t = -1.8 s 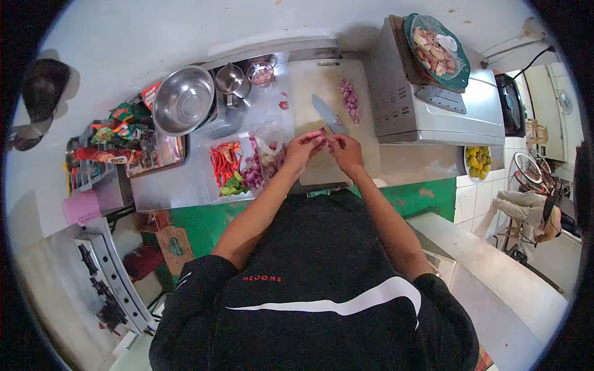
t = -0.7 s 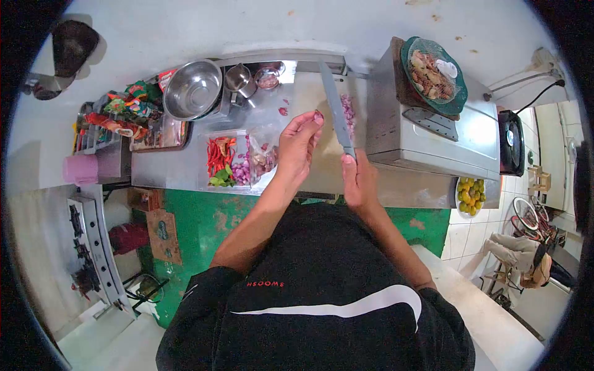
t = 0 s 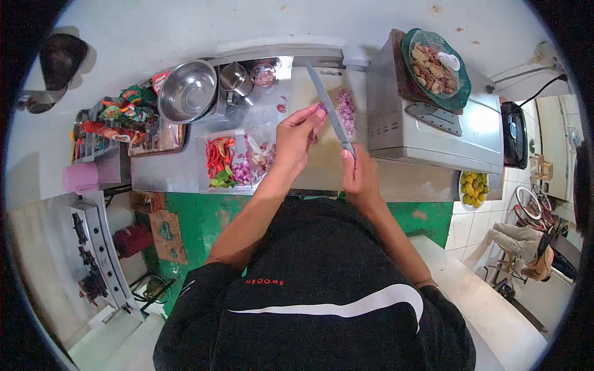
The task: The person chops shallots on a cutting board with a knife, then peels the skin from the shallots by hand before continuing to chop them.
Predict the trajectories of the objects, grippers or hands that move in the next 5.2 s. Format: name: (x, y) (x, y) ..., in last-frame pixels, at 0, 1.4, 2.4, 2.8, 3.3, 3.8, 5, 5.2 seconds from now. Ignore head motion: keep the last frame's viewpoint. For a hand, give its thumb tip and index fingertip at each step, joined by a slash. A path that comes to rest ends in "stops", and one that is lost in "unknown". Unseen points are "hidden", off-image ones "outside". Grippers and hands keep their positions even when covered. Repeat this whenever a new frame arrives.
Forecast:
kitchen knife: (331, 111) (333, 72) (347, 72) (351, 75) (338, 88) (331, 96) (325, 110) (325, 125)
small purple shallot: (321, 109) (320, 115) (329, 114) (326, 119) (320, 129) (304, 137) (310, 134) (311, 129)
left hand: (318, 115)/(318, 108) (319, 118)/(320, 113) (327, 117)/(329, 105) (322, 125)/(323, 113) (318, 136)/(319, 127) (301, 137)/(305, 131) (305, 132)/(310, 131) (308, 127)/(313, 125)
right hand: (345, 153)/(347, 150) (327, 114)/(327, 117) (338, 113)/(342, 112) (341, 110)/(342, 115) (333, 120)/(331, 125) (332, 119)/(330, 124) (333, 135)/(337, 142) (333, 153)/(337, 160)

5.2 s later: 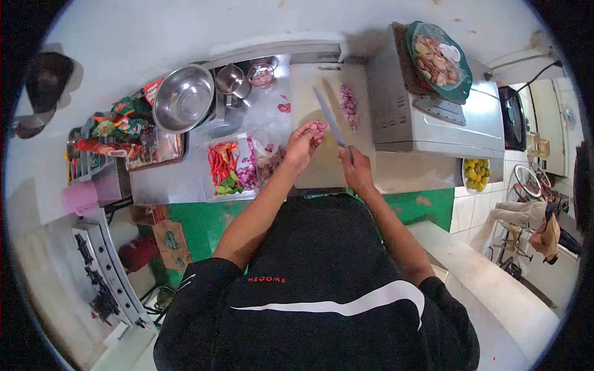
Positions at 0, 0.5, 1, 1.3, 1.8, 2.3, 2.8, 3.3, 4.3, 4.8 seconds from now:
kitchen knife: (332, 122) (325, 131) (329, 131) (330, 130) (327, 107) (338, 122) (334, 130) stops
small purple shallot: (317, 128) (313, 119) (313, 116) (314, 114) (305, 120) (312, 130) (317, 126) stops
left hand: (314, 125)/(318, 123) (310, 121)/(312, 114) (309, 118)/(310, 111) (309, 118)/(310, 111) (301, 121)/(303, 115) (314, 132)/(311, 127) (316, 124)/(319, 120) stops
right hand: (342, 150)/(346, 157) (338, 156)/(345, 159) (342, 155)/(348, 155) (344, 152)/(349, 154) (334, 133)/(339, 138) (346, 144)/(353, 154) (343, 150)/(349, 155) (340, 150)/(346, 154) (341, 150)/(346, 151) (341, 147)/(348, 149)

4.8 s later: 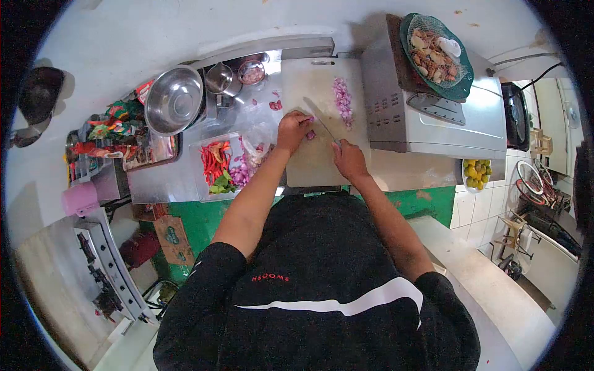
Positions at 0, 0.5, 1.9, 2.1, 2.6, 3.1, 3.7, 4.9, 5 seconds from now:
kitchen knife: (325, 127) (323, 127) (315, 116) (310, 110) (333, 117) (323, 123) (342, 130) (272, 117) (273, 118)
small purple shallot: (310, 120) (310, 120) (310, 121) (308, 117) hidden hidden hidden (241, 177) (241, 173)
left hand: (308, 123)/(310, 118) (308, 123)/(310, 117) (310, 123)/(309, 120) (308, 121)/(306, 116) (307, 122)/(309, 118) (301, 115)/(299, 112) (298, 112)/(297, 114) (251, 167)/(245, 179) (251, 165)/(246, 175)
right hand: (334, 146)/(342, 147) (334, 144)/(341, 147) (325, 137)/(332, 138) (321, 128)/(329, 132) (341, 140)/(347, 143) (334, 146)/(340, 149) (348, 155)/(353, 157) (286, 131)/(296, 132) (287, 133)/(297, 135)

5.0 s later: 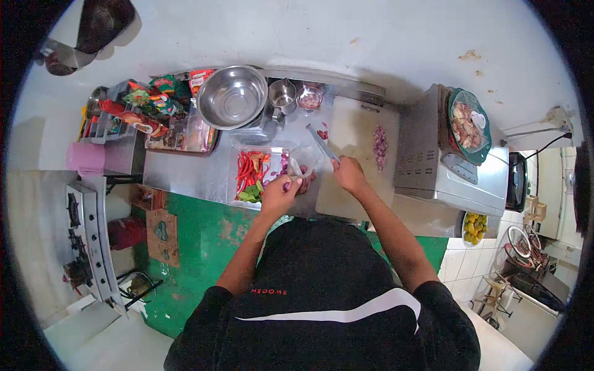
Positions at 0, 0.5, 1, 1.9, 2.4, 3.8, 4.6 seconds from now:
kitchen knife: (323, 146) (338, 149) (368, 186) (374, 194) (374, 197) (374, 191) (377, 164)
small purple shallot: (286, 186) hidden hidden (352, 140) (354, 143) hidden hidden
small purple shallot: (348, 170) (348, 170) (348, 170) (348, 170) (348, 170) (349, 168) (367, 163)
left hand: (299, 181)/(289, 190) (301, 133)/(296, 134) (314, 135)/(313, 131) (353, 146)/(351, 142) (354, 147)/(353, 140) (349, 172)/(347, 167) (365, 166)/(367, 161)
right hand: (333, 162)/(339, 166) (344, 169)/(351, 174) (370, 209)/(371, 216) (378, 216)/(380, 219) (382, 220)/(384, 220) (380, 213)/(382, 216) (382, 197)/(379, 197)

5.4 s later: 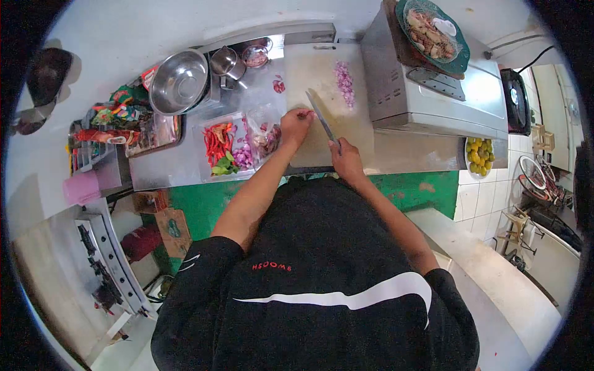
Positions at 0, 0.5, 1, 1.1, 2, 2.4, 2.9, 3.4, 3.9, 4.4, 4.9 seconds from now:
kitchen knife: (323, 120) (319, 122) (324, 122) (331, 119) (331, 117) (331, 116) stops
small purple shallot: (311, 115) (308, 114) (310, 115) (311, 115) (318, 103) (320, 104) stops
left hand: (313, 115)/(309, 113) (311, 114)/(305, 115) (312, 114)/(306, 115) (313, 114)/(307, 112) (320, 104)/(317, 101) (320, 105)/(317, 102) stops
right hand: (331, 143)/(338, 146) (327, 144)/(335, 144) (330, 142)/(338, 143) (336, 139)/(344, 140) (341, 137)/(348, 138) (342, 135)/(348, 135) (344, 137)/(350, 137) (344, 135)/(350, 136) (346, 134)/(351, 134) stops

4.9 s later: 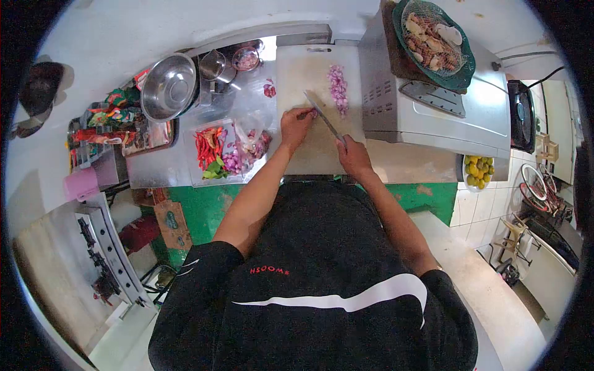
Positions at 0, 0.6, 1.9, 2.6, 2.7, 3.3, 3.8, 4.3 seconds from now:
kitchen knife: (327, 121) (328, 122) (308, 99) (308, 99) (308, 99) hidden hidden hidden
small purple shallot: (314, 113) (313, 116) (309, 120) (301, 116) (302, 117) (294, 109) (295, 109) (282, 108)
left hand: (314, 114)/(311, 111) (314, 117)/(313, 113) (306, 122)/(309, 116) (297, 119)/(300, 111) (298, 118)/(301, 111) (291, 113)/(292, 102) (290, 112)/(292, 103) (274, 112)/(279, 102)
right hand: (338, 142)/(344, 144) (338, 144)/(344, 144) (316, 119)/(319, 115) (308, 112)/(308, 113) (309, 112)/(310, 114) (301, 107)/(301, 104) (302, 105)/(301, 107) (295, 104)/(294, 106)

